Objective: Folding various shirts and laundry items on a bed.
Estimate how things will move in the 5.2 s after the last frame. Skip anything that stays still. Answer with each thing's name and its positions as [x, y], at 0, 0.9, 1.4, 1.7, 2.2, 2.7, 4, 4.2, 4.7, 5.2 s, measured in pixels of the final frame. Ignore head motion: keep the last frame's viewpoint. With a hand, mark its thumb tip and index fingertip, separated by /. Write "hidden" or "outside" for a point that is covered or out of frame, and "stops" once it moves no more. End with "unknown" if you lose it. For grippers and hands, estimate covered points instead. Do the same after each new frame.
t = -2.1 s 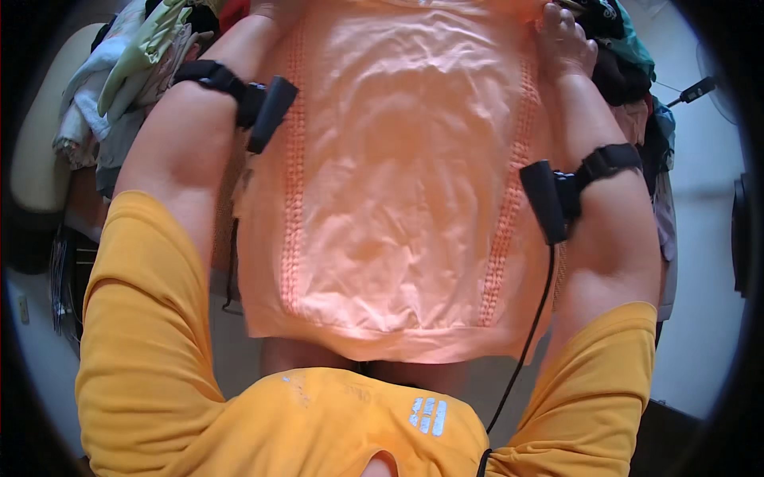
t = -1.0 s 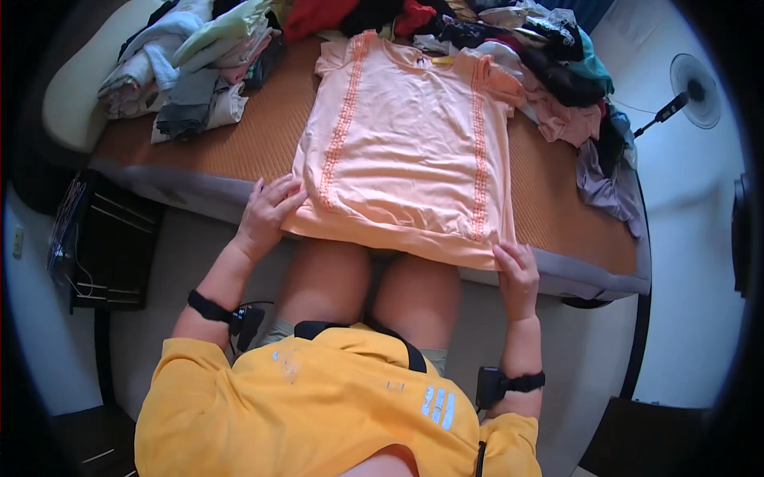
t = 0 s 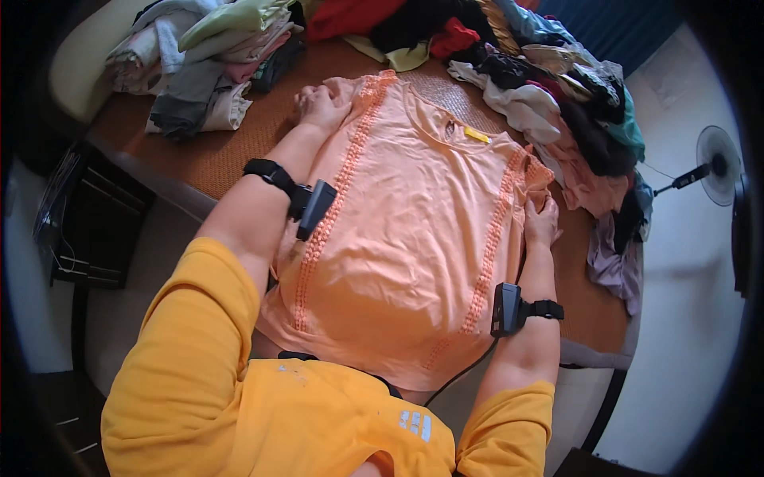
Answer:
peach lace-trimmed shirt: [403, 227] [407, 226] [408, 231] [402, 231] [405, 234] [398, 250] [413, 212] [414, 209] [427, 194] [419, 202]
left hand: [353, 101]/[331, 98] [332, 89]/[313, 79] [397, 83]/[377, 86] [384, 83]/[378, 67] [377, 176]/[380, 135] [253, 295]/[254, 286] [296, 264]/[319, 235] [283, 248]/[294, 234] [333, 99]/[332, 103] [409, 204]/[419, 171]
right hand: [535, 199]/[549, 199] [544, 193]/[548, 193] [522, 163]/[537, 155] [524, 166]/[531, 149] [478, 212]/[496, 180] [475, 375]/[478, 366] [478, 326]/[494, 298] [502, 321]/[502, 308] [559, 218]/[556, 215] [440, 218]/[452, 190]

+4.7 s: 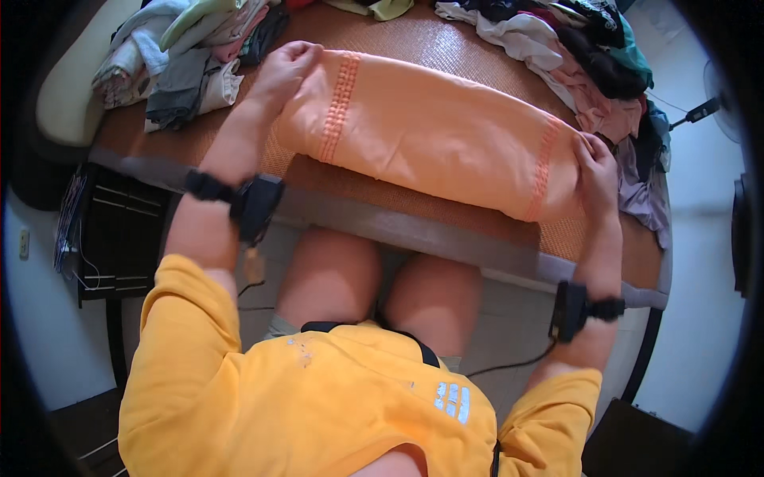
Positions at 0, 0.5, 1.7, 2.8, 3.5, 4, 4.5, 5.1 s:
peach lace-trimmed shirt: [436, 134] [428, 142] [482, 143] [448, 119] [487, 134] [471, 117] [292, 57] [308, 59]
left hand: [320, 54]/[320, 58] [416, 140]/[420, 106] [492, 86]/[483, 114] [461, 71]/[452, 63] [505, 91]/[506, 82] [491, 125]/[481, 113] [270, 51]/[255, 39] [284, 48]/[271, 54]
right hand: [574, 139]/[570, 137] [451, 150]/[458, 120] [497, 103]/[461, 90] [483, 75]/[468, 70] [478, 169]/[505, 122] [460, 174]/[500, 123] [414, 158]/[430, 110] [430, 150]/[437, 109]

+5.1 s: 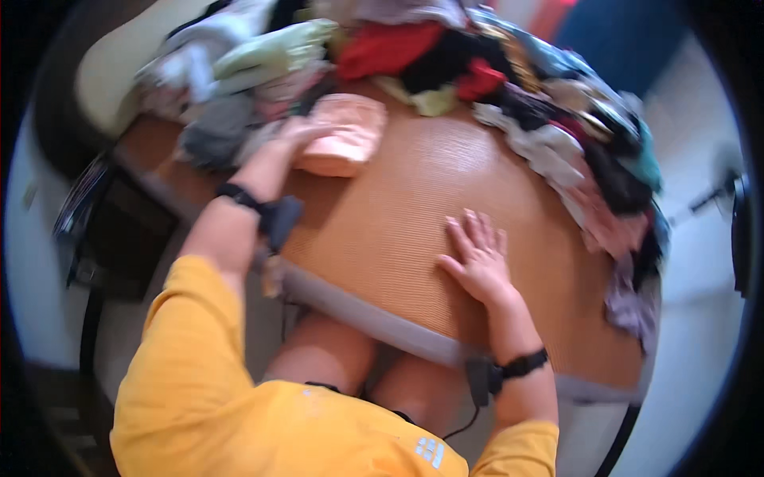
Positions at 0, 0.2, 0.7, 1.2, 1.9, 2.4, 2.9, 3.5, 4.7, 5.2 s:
peach lace-trimmed shirt: [341, 134] [351, 140] [204, 98] [228, 118] [386, 218] [380, 223] [335, 258] [253, 133] [251, 142] [245, 140]
folded gray garment: [215, 131] [215, 131] [215, 131] [221, 128] [227, 124] [238, 100] [384, 224] [216, 110] [229, 113] [215, 112]
left hand: [324, 123]/[309, 122] [347, 134]/[341, 132] [188, 108]/[195, 103] [189, 113]/[209, 99] [242, 145]/[215, 117] [213, 119]/[209, 92] [337, 186]/[349, 169] [189, 119]/[204, 113] [241, 125]/[228, 94] [253, 118]/[237, 82]

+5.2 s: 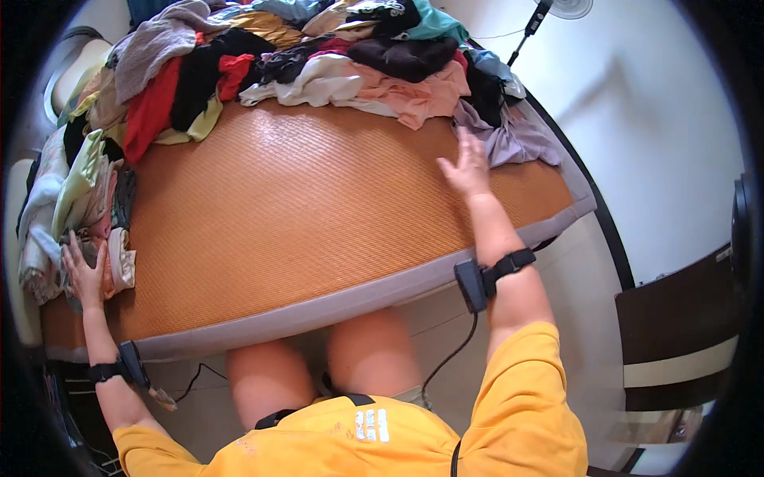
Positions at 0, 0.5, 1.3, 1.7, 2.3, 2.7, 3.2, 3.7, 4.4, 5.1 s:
lavender T-shirt: [511, 137] [457, 152] [300, 223] [293, 225] [277, 205] [409, 174] [273, 252] [307, 310] [208, 353] [321, 433]
left hand: [97, 246]/[70, 230] [210, 217]/[219, 208] [186, 251]/[187, 251] [131, 217]/[145, 212] [185, 40]/[219, 22] [299, 228]/[292, 177] unknown
right hand: [439, 161]/[462, 128] [413, 173]/[405, 168] [420, 190]/[430, 160] [509, 128]/[488, 126] [264, 78]/[260, 34] unknown

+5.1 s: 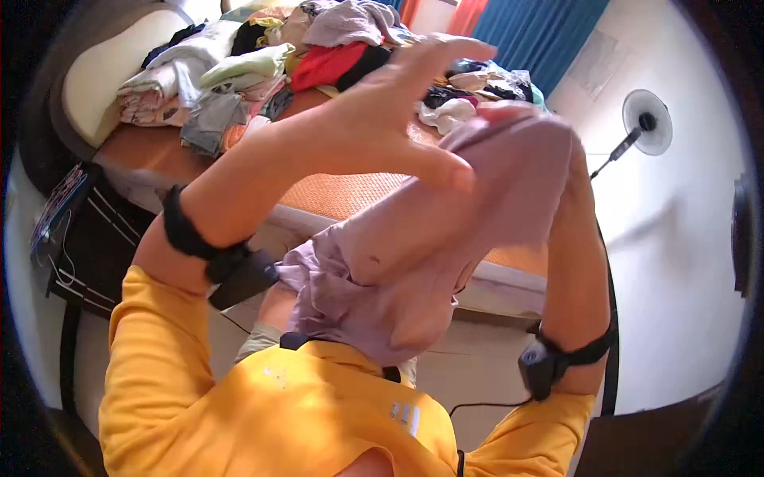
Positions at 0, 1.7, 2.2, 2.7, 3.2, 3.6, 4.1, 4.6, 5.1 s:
lavender T-shirt: [418, 244] [366, 210] [344, 318] [367, 315] [367, 320] [377, 312] [388, 305] [387, 285] [382, 290]
left hand: [483, 185]/[494, 98] outside [270, 271]/[269, 254] [376, 295]/[376, 276] [381, 283]/[386, 274] [391, 287]/[390, 273] [388, 268]/[382, 272] [379, 247]/[370, 248] [369, 269]/[400, 221]
right hand: [524, 130]/[489, 115] [685, 146]/[676, 138] [430, 312]/[440, 308] [447, 333]/[453, 330] [438, 312]/[441, 305] [462, 301]/[454, 306] [465, 287]/[461, 287] [423, 286]/[433, 270] [406, 297]/[420, 275]

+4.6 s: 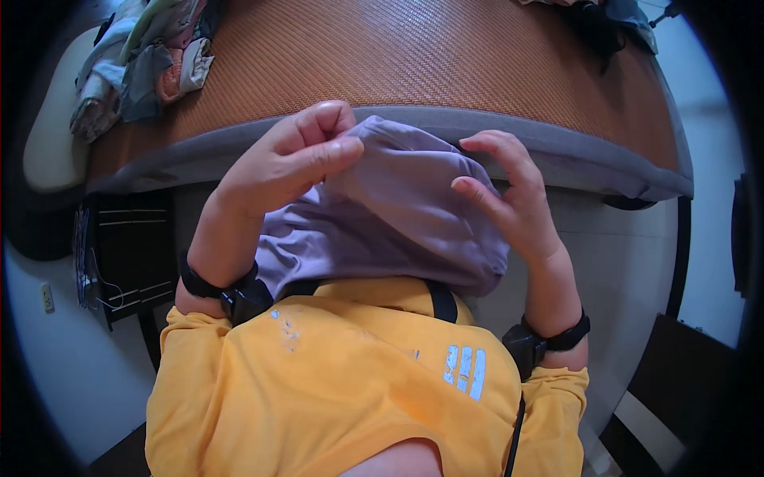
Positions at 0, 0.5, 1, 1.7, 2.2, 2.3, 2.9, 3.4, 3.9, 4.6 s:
lavender T-shirt: [388, 209] [387, 213] [396, 197] [389, 229] [337, 230] [338, 230] [352, 250] [369, 250] [350, 241] [339, 190]
left hand: [352, 147]/[342, 151] [344, 194]/[380, 87] [359, 154]/[367, 82] [414, 133]/[414, 115] [301, 168]/[300, 156] [311, 191]/[308, 180] [308, 217]/[306, 179] [286, 250]/[306, 241] [323, 257]/[332, 248] [271, 191]/[260, 185]
right hand: [462, 180]/[474, 152] [438, 201]/[452, 163] [485, 192]/[508, 178] [506, 196]/[512, 148] [526, 251]/[542, 238] [522, 275]/[537, 261] [520, 278]/[526, 270] [541, 292]/[550, 248] [375, 212]/[368, 211] [492, 91]/[471, 69]

